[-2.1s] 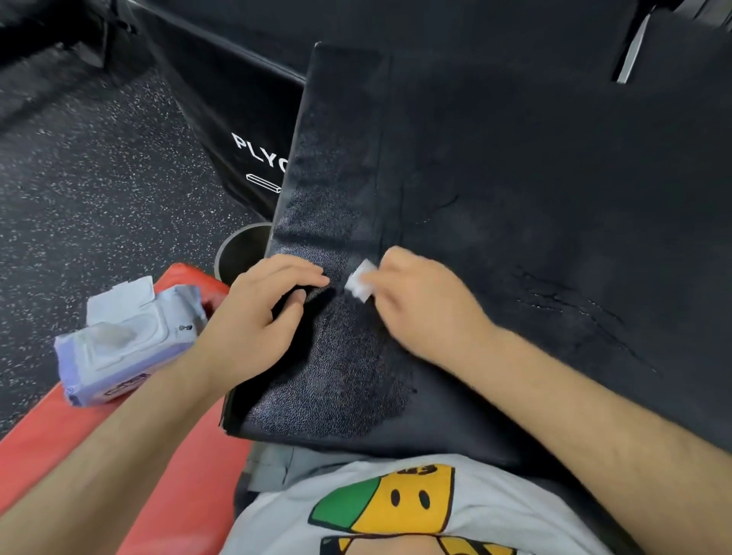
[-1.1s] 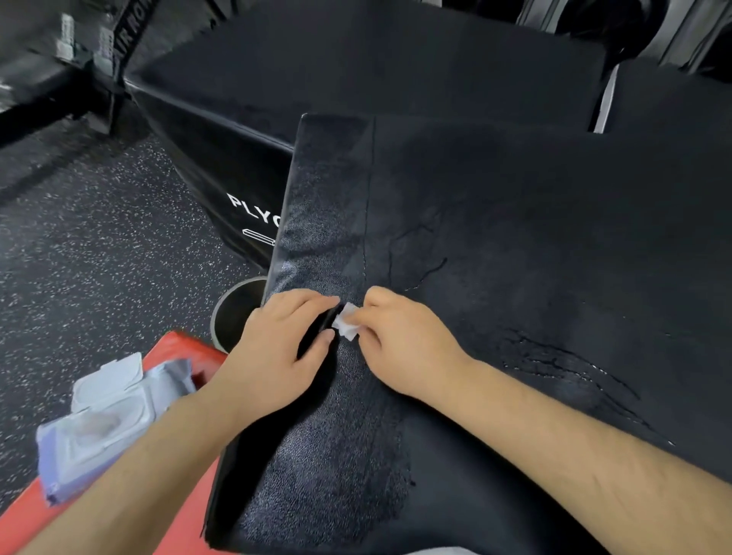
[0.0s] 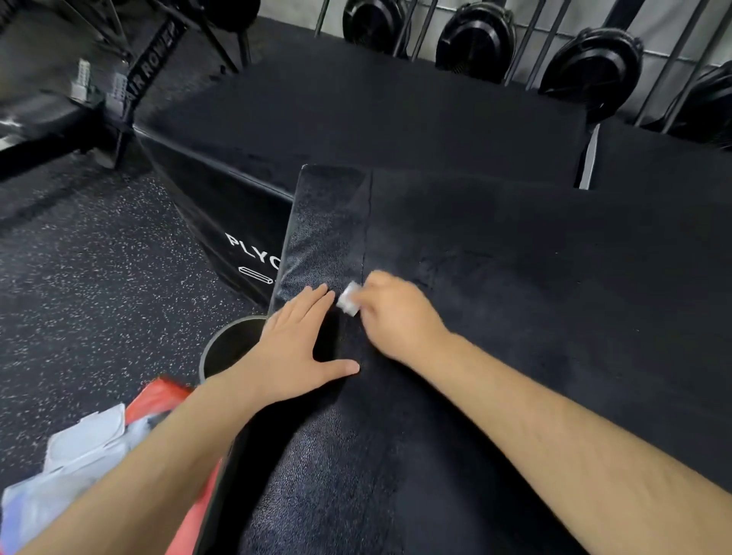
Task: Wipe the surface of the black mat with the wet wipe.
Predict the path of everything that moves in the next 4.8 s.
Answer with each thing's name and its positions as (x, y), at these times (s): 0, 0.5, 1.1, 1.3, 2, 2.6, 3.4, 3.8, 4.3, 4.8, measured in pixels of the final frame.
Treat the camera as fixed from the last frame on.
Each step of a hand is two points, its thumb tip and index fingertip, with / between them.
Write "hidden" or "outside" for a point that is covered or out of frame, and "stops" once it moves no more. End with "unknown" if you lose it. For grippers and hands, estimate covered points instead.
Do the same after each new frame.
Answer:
white wet wipe: (350, 299) (360, 256) (379, 214) (358, 217) (382, 173) (393, 168) (395, 206) (405, 206) (421, 227) (411, 260)
left hand: (361, 369)/(332, 288) (353, 362)/(335, 294) (364, 280)/(336, 238) (364, 283)/(341, 229) (370, 250)/(346, 204) (361, 243)/(346, 205) (393, 264)/(370, 209) (393, 265)/(370, 208) (392, 266)/(370, 211) (382, 289)/(376, 247)
right hand: (365, 304)/(345, 313) (371, 266)/(357, 266) (391, 220)/(372, 216) (376, 224)/(358, 227) (396, 175)/(391, 173) (406, 174)/(396, 161) (410, 211)/(401, 214) (420, 210)/(401, 209) (433, 234)/(422, 234) (428, 268)/(404, 269)

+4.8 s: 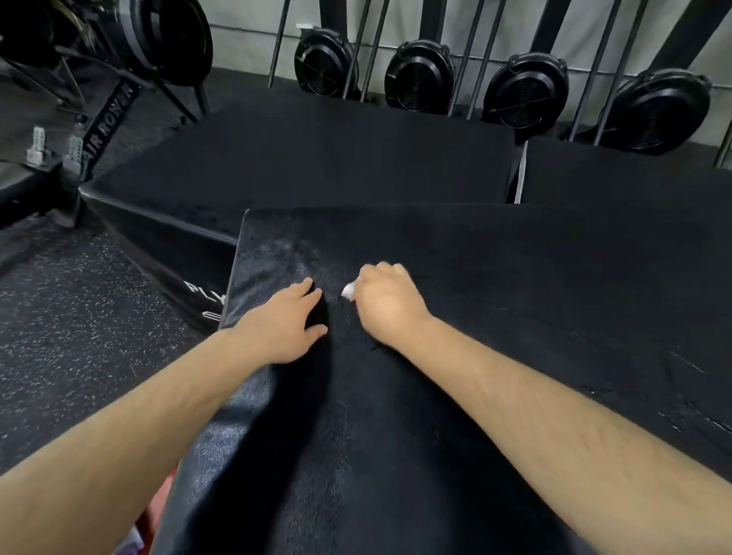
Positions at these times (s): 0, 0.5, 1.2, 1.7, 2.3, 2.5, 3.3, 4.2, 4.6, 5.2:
white wet wipe: (349, 292) (359, 294) (350, 368) (377, 360) (358, 462) (353, 482) outside outside outside (420, 494)
left hand: (325, 323)/(317, 282) (333, 336)/(330, 306) (332, 371)/(330, 329) (335, 380)/(335, 336) (342, 414)/(361, 384) (341, 431)/(359, 395) (337, 516)/(368, 436) (357, 507)/(393, 462) (368, 517)/(400, 465) (387, 528)/(404, 459)
right hand: (365, 297)/(345, 301) (382, 306)/(353, 302) (380, 387)/(345, 386) (402, 375)/(375, 375) (401, 483)/(371, 490) (392, 516)/(351, 519) outside outside outside (451, 513)/(422, 517)

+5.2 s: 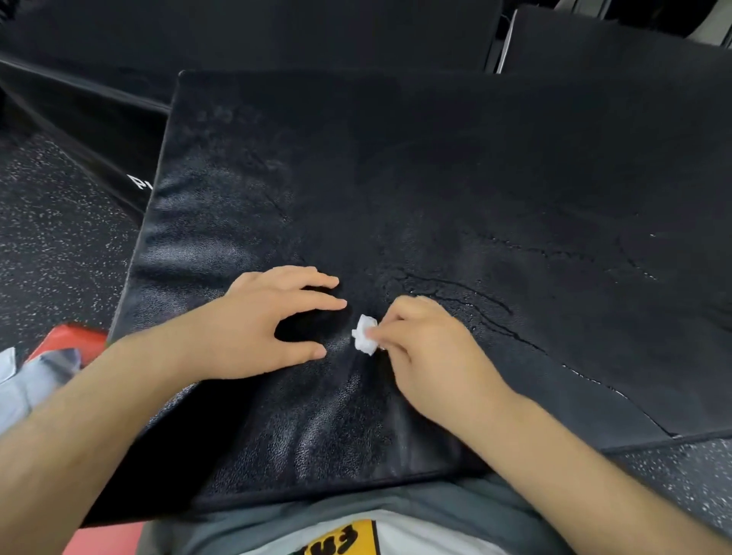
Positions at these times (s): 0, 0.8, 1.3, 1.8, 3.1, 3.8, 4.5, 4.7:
white wet wipe: (366, 334) (360, 329) (368, 254) (364, 200) (356, 113) (323, 69) (383, 73) (376, 90)
left hand: (331, 356)/(351, 304) (339, 349)/(349, 261) (352, 313)/(342, 215) (358, 244)/(339, 172) (336, 166)/(323, 139) (328, 170)/(315, 111) (325, 167)/(319, 101) (325, 169)/(320, 100)
right hand: (395, 349)/(367, 352) (381, 331)/(354, 341) (391, 258)/(377, 270) (391, 208)/(364, 216) (382, 128)/(363, 130) (354, 88)/(340, 85) (411, 84)/(387, 85) (404, 104)/(387, 105)

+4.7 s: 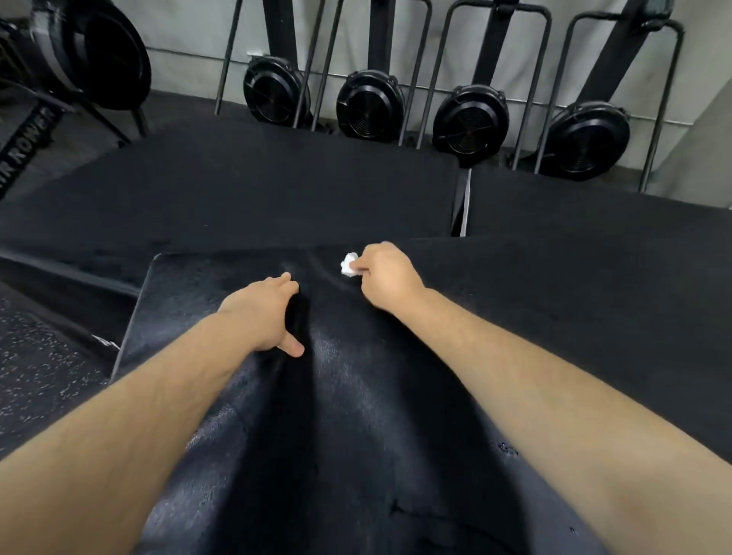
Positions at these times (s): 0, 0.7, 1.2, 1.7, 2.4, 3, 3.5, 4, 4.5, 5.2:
white wet wipe: (350, 264) (360, 304) (356, 363) (408, 311) (419, 362) (425, 416) (401, 541) (450, 513) outside outside
left hand: (298, 356)/(294, 280) (334, 368)/(352, 300) (349, 389)/(353, 308) (347, 388)/(352, 308) (370, 435)/(380, 353) (377, 486)/(389, 417) (385, 532)/(397, 445) (384, 541)/(400, 467) outside/(413, 521) outside
right hand: (378, 278)/(361, 275) (380, 314)/(366, 314) (384, 362)/(358, 372) (437, 318)/(410, 320) (451, 385)/(415, 373) (460, 426)/(432, 428) (437, 552)/outside (488, 537)/(450, 538) outside outside

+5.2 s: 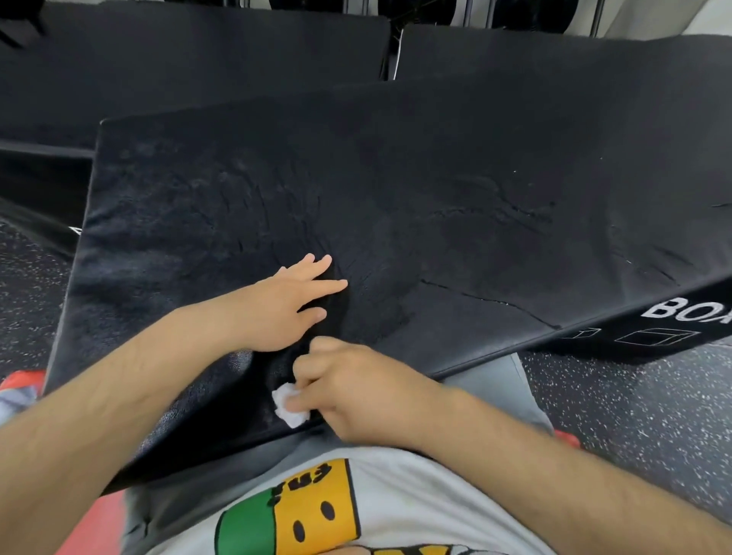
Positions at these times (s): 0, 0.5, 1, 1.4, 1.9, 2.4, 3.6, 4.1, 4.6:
white wet wipe: (291, 404) (381, 381) (407, 337) (389, 306) (470, 292) (490, 315) (377, 381) (365, 372) (359, 353)
left hand: (323, 309)/(349, 277) (347, 307)/(371, 287) (392, 302)/(408, 277) (379, 297)/(395, 271) (424, 305)/(442, 280) (490, 386)/(492, 316) (321, 426)/(321, 393) (357, 387)/(344, 343) (368, 367)/(354, 335)
right hand: (328, 397)/(319, 413) (419, 374)/(401, 389) (441, 361)/(413, 358) (428, 316)/(397, 319) (501, 316)/(469, 300) (517, 329)/(490, 320) (406, 368)/(377, 385) (388, 364)/(364, 380) (382, 347)/(355, 357)

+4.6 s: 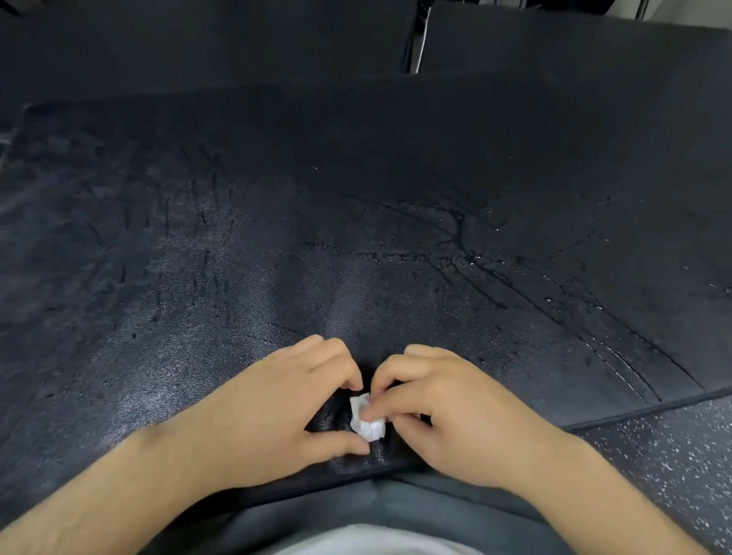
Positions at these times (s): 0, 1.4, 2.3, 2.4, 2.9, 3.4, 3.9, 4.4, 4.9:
white wet wipe: (367, 418) (346, 256) (315, 193) (282, 242) (307, 149) (287, 155) (303, 120) (277, 87) (292, 107)
left hand: (378, 451)/(361, 398) (320, 339)/(320, 290) (309, 260)/(287, 208) (312, 260)/(282, 189) (299, 223)/(282, 192) (298, 219)/(268, 136) (279, 175)/(270, 142) (280, 184)/(257, 109) (279, 186)/(257, 109)
right hand: (394, 411)/(362, 424) (378, 265)/(352, 271) (343, 208)/(319, 210) (313, 260)/(296, 262) (337, 157)/(312, 160) (316, 159)/(296, 168) (331, 127)/(305, 129) (272, 107)/(272, 83) (282, 121)/(287, 117)

